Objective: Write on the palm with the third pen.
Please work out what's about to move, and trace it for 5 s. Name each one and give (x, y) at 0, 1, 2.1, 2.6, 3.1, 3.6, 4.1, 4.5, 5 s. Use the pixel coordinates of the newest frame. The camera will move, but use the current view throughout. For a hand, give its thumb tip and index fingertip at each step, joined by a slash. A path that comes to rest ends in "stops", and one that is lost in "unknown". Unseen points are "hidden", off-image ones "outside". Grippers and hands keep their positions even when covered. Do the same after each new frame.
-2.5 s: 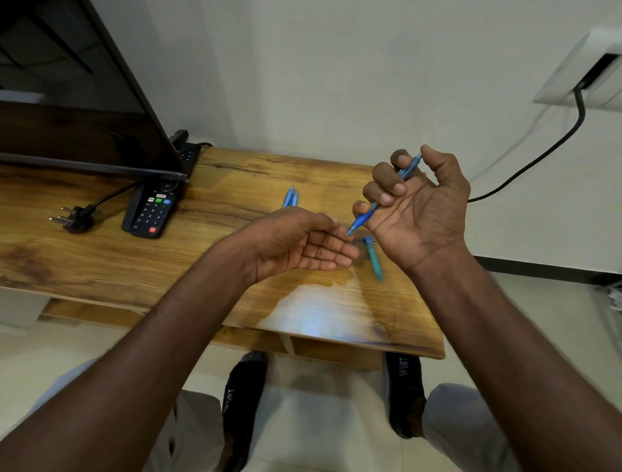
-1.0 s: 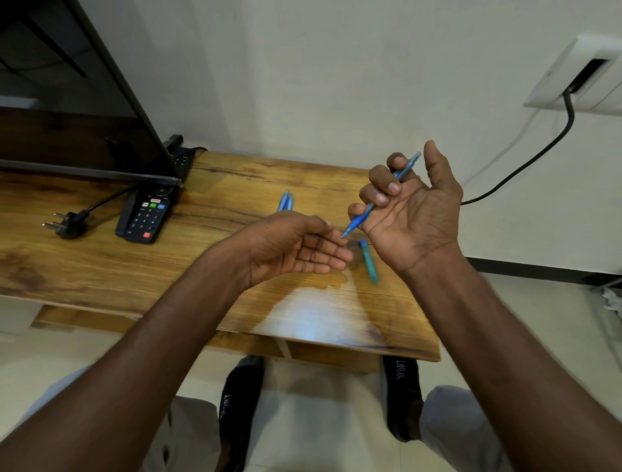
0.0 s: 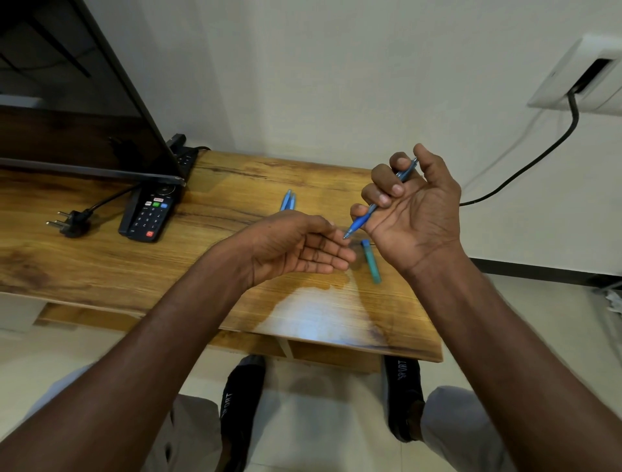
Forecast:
right hand: (414, 147)/(399, 169) (421, 140)/(398, 162) (416, 152)/(406, 176) (422, 158)/(412, 183) (422, 158)/(412, 181) (421, 158)/(412, 182) (416, 155)/(407, 180) (415, 154)/(402, 173) (416, 155)/(403, 172)

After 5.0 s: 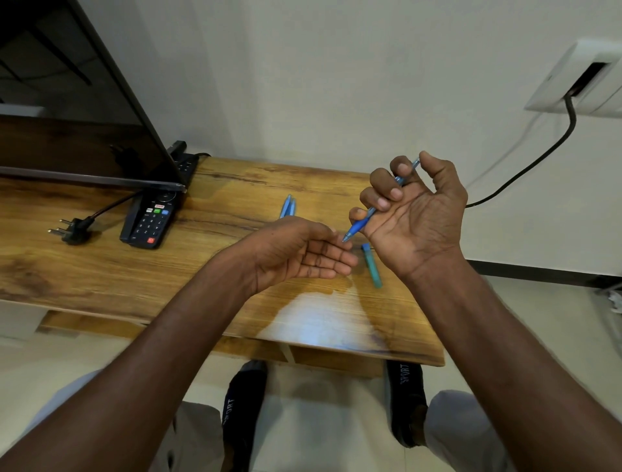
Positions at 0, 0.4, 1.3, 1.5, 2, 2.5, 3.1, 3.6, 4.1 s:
blue ballpoint pen: (382, 200) (381, 201) (382, 192) (382, 193) (389, 206) (385, 215) stops
right hand: (415, 159)/(401, 177) (413, 158)/(403, 179) (409, 139)/(396, 174) (418, 134)/(397, 177) (424, 139)/(410, 199) (413, 152)/(416, 204) (425, 147)/(418, 205) (415, 152)/(417, 206) (406, 167)/(420, 205)

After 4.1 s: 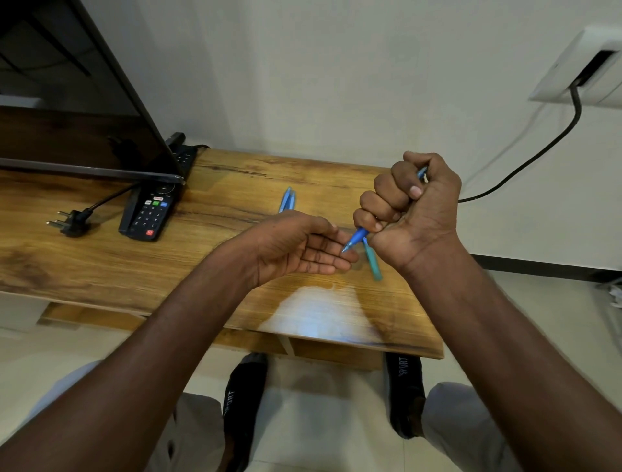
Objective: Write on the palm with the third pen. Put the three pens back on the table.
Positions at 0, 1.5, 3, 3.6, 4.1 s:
blue ballpoint pen: (385, 209) (387, 208) (369, 215) (316, 226) (305, 230)
left hand: (333, 229)/(346, 243) (332, 229)/(345, 244) (353, 232)/(348, 249) (316, 243)/(309, 246) (311, 244)/(300, 241)
right hand: (407, 157)/(421, 196) (412, 154)/(422, 197) (402, 164)/(379, 180) (371, 208)/(359, 194) (377, 228)/(368, 226)

